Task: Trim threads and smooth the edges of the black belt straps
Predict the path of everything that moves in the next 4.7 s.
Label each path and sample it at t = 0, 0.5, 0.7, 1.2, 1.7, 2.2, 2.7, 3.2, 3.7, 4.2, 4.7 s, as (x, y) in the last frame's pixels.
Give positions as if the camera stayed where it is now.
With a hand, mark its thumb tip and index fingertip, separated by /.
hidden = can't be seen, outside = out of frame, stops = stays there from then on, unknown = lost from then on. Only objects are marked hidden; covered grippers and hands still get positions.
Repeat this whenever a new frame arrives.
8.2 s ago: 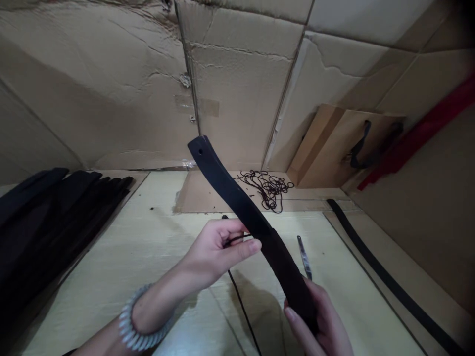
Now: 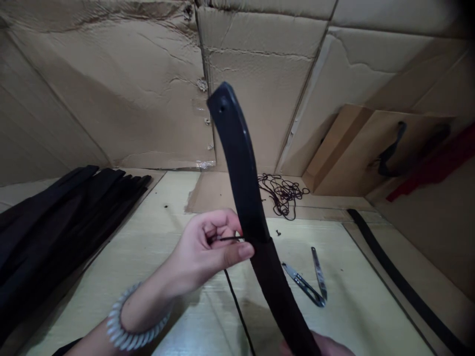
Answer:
black belt strap with fabric sleeve: (258, 232) (244, 229) (250, 233) (255, 257) (262, 243) (243, 252) (248, 254) (263, 274) (265, 279) (263, 274) (270, 276)
long black cord: (237, 304) (237, 307) (237, 304) (240, 327) (272, 349) outside (265, 253) (288, 288) (291, 296) (298, 307) (296, 322)
left hand: (262, 254)/(240, 249) (266, 257)/(262, 232) (261, 248)/(264, 233) (258, 258)/(268, 255) (261, 240)/(261, 226) (245, 219)/(257, 236) (256, 225)/(264, 251) (254, 245)/(294, 284) (252, 263)/(293, 298) (296, 308)/(286, 296) (300, 326)/(296, 305)

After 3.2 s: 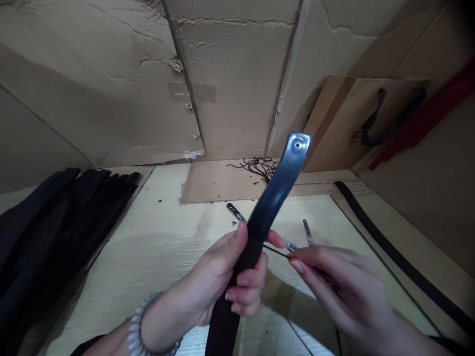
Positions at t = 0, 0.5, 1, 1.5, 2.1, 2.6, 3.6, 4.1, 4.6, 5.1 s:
black belt strap with fabric sleeve: (254, 242) (255, 245) (254, 243) (260, 243) (289, 217) (290, 177) (268, 203) (267, 194) (270, 203) (269, 206)
black-handled thread snips: (291, 247) (291, 247) (291, 247) (291, 247) hidden hidden (263, 226) (261, 220) (261, 224) (253, 234)
long black cord: (278, 252) (281, 259) (287, 266) (285, 277) (329, 296) (280, 283) (248, 277) (251, 284) (249, 290) (246, 296)
left hand: (244, 219)/(281, 246) (243, 234)/(280, 257) (283, 264)/(275, 258) (287, 277)/(283, 263) (277, 256)/(280, 240) (247, 231)/(254, 209) (232, 227)/(246, 203) (252, 235)/(253, 207) (256, 246)/(256, 217) (257, 253)/(262, 212)
right hand: (296, 261)/(292, 274) (302, 265)/(297, 276) (309, 276)/(298, 284) (305, 282)/(292, 292) (299, 240)/(283, 245) unknown

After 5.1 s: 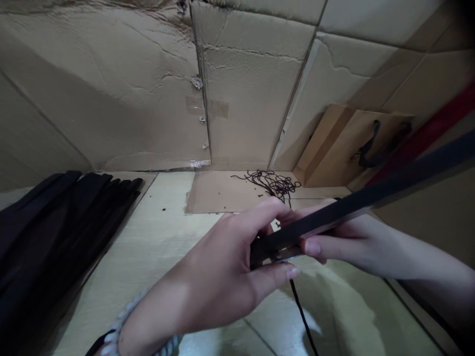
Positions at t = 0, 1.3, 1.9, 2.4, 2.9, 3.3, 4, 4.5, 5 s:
black belt strap with fabric sleeve: (312, 225) (318, 228) (287, 197) (216, 168) (222, 171) (241, 179) (249, 181) (251, 186) (252, 185)
black-handled thread snips: (295, 251) (300, 250) (323, 238) (282, 337) (314, 309) (303, 228) (284, 233) (283, 235) (289, 238)
long black cord: (302, 314) (299, 311) (288, 302) (253, 266) (262, 280) (269, 287) (265, 295) stops
left hand: (302, 270)/(306, 231) (292, 265)/(301, 247) (278, 245)/(273, 234) (237, 195)/(224, 180) (251, 210)/(231, 188) (257, 237)/(248, 199) (258, 236)/(251, 214) (256, 239)/(258, 203) (257, 241)/(257, 206)
right hand: (293, 254)/(287, 257) (297, 264)/(271, 245) (311, 242)/(325, 248) outside/(275, 331) (301, 307)/(295, 288) (282, 240)/(295, 231) (265, 240)/(279, 237) (261, 246)/(280, 248) (264, 246)/(296, 248)

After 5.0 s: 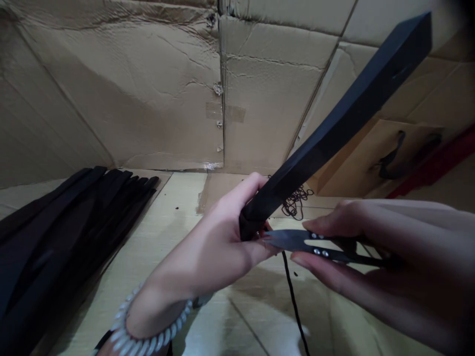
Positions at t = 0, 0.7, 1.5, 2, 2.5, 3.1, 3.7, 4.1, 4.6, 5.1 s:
black belt strap with fabric sleeve: (278, 190) (289, 192) stops
black-handled thread snips: (321, 245) (298, 244) (287, 250) (289, 251) (293, 252) (298, 254) (285, 252) (281, 258) (283, 257) (288, 260)
long black cord: (294, 302) (293, 307) (293, 308) (293, 308) (296, 306) (295, 308) (296, 318) (297, 324) (296, 321) (296, 320)
left hand: (281, 246)/(284, 211) (297, 247)/(288, 211) (285, 250)/(288, 220) (286, 251)/(285, 223) (283, 253)/(288, 217) (291, 250)/(289, 222) (280, 244)/(286, 227) (266, 243)/(286, 223) (270, 248)/(284, 226) (277, 246)/(284, 222)
right hand: (293, 251)/(327, 256) (304, 267)/(300, 261) (328, 248)/(308, 275) (311, 243)/(306, 268) unknown

